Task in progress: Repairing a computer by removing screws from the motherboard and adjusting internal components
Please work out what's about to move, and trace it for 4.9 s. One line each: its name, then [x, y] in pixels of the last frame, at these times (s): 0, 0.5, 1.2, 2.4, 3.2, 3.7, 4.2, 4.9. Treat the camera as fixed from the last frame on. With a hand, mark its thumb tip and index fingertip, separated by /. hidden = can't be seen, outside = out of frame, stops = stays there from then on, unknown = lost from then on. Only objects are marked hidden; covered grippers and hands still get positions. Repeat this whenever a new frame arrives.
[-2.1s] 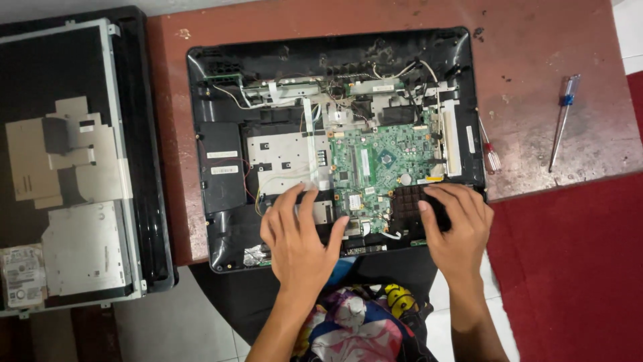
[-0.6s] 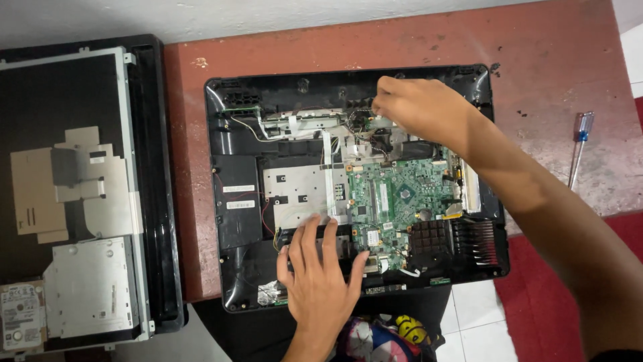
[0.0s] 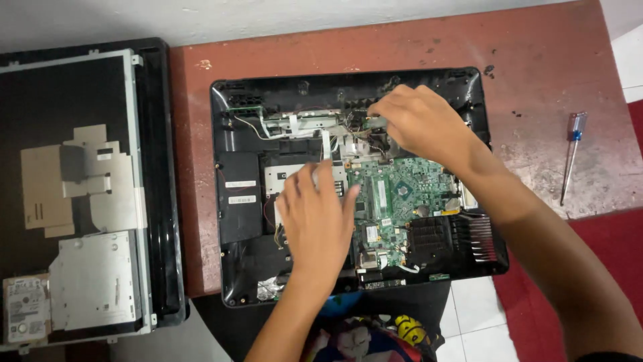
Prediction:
yellow-green wire cable: [277, 235] [266, 234] [290, 220] [371, 177] [351, 258] [348, 286] [163, 173] [25, 61]
thin red wire: [265, 209] [265, 209] [265, 209] [248, 192] [235, 224] hidden hidden outside
left hand: [355, 188]/[325, 162] [341, 198]/[354, 184] [365, 205]/[375, 187] [372, 208]/[376, 194] [319, 284]/[318, 272] [255, 280]/[269, 272] [13, 322]/[36, 296] outside
right hand: [386, 116]/[378, 114] [401, 112]/[385, 105] [376, 143]/[365, 143] [388, 141]/[377, 140] [454, 236]/[446, 236] unknown

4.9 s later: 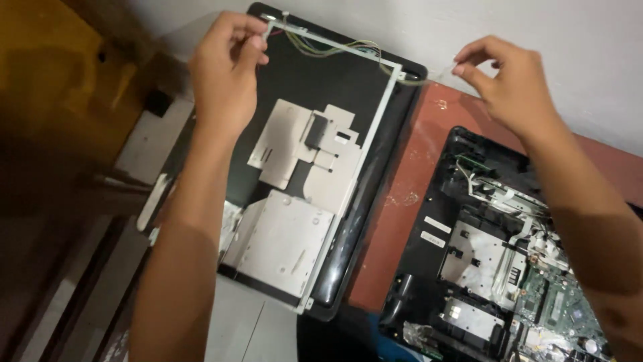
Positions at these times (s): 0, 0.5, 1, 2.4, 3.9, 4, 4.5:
yellow-green wire cable: [357, 47] [396, 60] [400, 102] stops
left hand: [251, 42]/[263, 33] [301, 53]/[315, 48] [312, 49]/[319, 45] [510, 336]/[493, 289] [517, 337]/[501, 290] stops
right hand: [455, 68]/[457, 62] [468, 113]/[456, 101] [517, 124]/[495, 104] [591, 353]/[600, 337] [619, 352]/[611, 346] [619, 353]/[612, 347] [621, 356]/[624, 355]

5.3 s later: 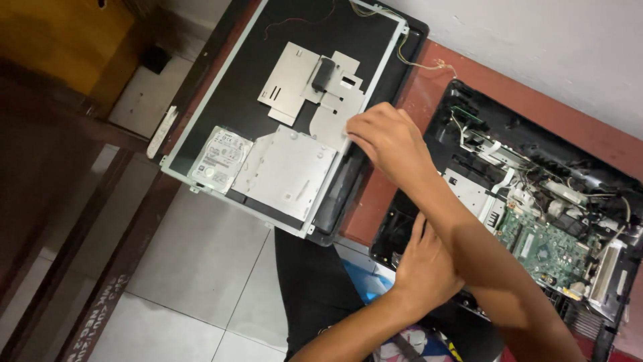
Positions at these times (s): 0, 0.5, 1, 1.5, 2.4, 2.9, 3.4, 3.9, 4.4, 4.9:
silver coin cell battery: [349, 133] [340, 144] [361, 148] [387, 153] stops
red-handled screwdriver: [628, 294] [628, 294] [628, 294] [628, 294] outside outside outside outside outside outside
left hand: [463, 264]/[467, 218] [467, 260]/[471, 219] [477, 267]/[467, 229] [488, 264]/[473, 228] [489, 263]/[476, 230] [490, 263]/[474, 229] [492, 263]/[477, 229] [491, 262]/[480, 230] [508, 264]/[521, 260] [509, 264]/[509, 265]
right hand: [349, 134]/[348, 135] [346, 149]/[341, 145] [559, 268]/[565, 246] outside outside [642, 341]/outside outside outside [642, 326]/outside outside

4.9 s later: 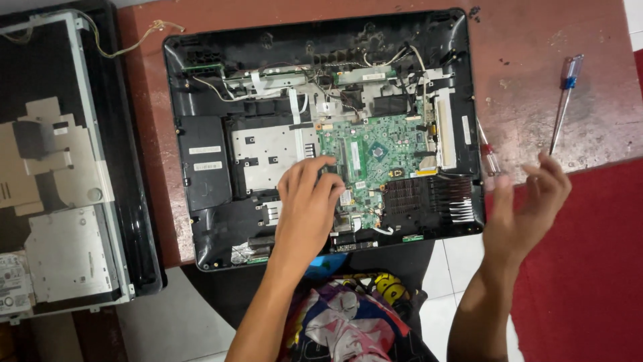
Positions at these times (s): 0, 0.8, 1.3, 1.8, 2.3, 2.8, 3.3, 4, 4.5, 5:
red-handled screwdriver: [485, 149] [485, 149] [485, 149] [485, 149] [485, 149] [489, 147] [565, 156] [389, 178] [377, 179] [364, 187]
left hand: [339, 190]/[338, 192] [324, 178]/[327, 175] [323, 178]/[327, 164] [324, 176]/[327, 162] [326, 178]/[324, 159] [347, 208]/[343, 184] [359, 213]/[337, 177] [360, 216]/[349, 173] [359, 216]/[352, 183] [358, 215]/[352, 183]
right hand: [507, 178]/[524, 169] [365, 209]/[370, 199] [361, 209]/[369, 203] [359, 202]/[367, 208] [369, 216]/[370, 197] [497, 160]/[505, 150] [583, 178]/[595, 175] [405, 177]/[407, 148] [393, 175]/[392, 154] [374, 189]/[372, 157]

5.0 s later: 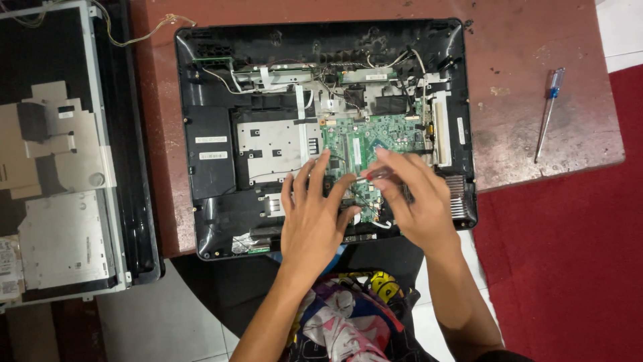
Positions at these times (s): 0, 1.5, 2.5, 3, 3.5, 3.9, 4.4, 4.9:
red-handled screwdriver: [370, 176] [388, 178] [380, 175] [383, 169] [382, 175] [388, 162] [403, 165] [403, 167]
left hand: [359, 209]/[353, 178] [358, 209]/[344, 191] stops
right hand: [377, 179]/[378, 148] [405, 170]/[389, 168] [404, 168]/[376, 168] [401, 161]/[377, 159] [403, 169]/[378, 167] [412, 152]/[378, 150] [431, 155]/[419, 151] [429, 160]/[416, 157]

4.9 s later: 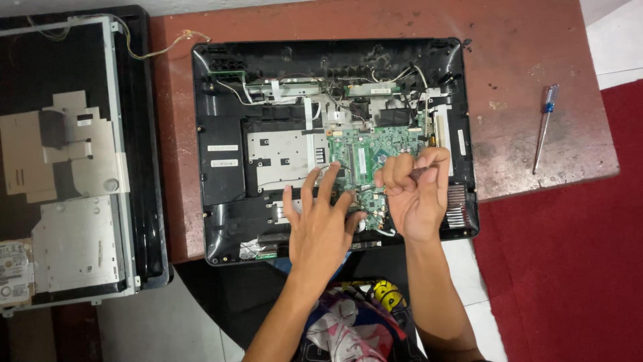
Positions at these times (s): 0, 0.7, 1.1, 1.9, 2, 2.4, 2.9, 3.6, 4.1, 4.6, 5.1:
red-handled screwdriver: [410, 175] [413, 176] [450, 203] [519, 209] [562, 204] [547, 144] [547, 145] [549, 144] [512, 162] [492, 146] [492, 146]
left hand: [365, 214]/[350, 198] [365, 213]/[350, 196] [366, 212]/[351, 197] [371, 213]/[371, 210] [382, 207]/[385, 204] [492, 101]/[503, 102] [486, 74]/[489, 89] [533, 27]/[557, 14] [337, 176]/[335, 171] [345, 226]/[353, 218] [340, 228]/[340, 210]
right hand: [435, 169]/[423, 166] [440, 171]/[427, 168] [485, 203]/[465, 196] [575, 222]/[569, 203] [611, 211]/[614, 200] [572, 128]/[569, 124] [572, 128]/[570, 124] [576, 127]/[576, 117] [536, 121]/[540, 113] [533, 128]/[545, 123] [365, 208]/[359, 192]

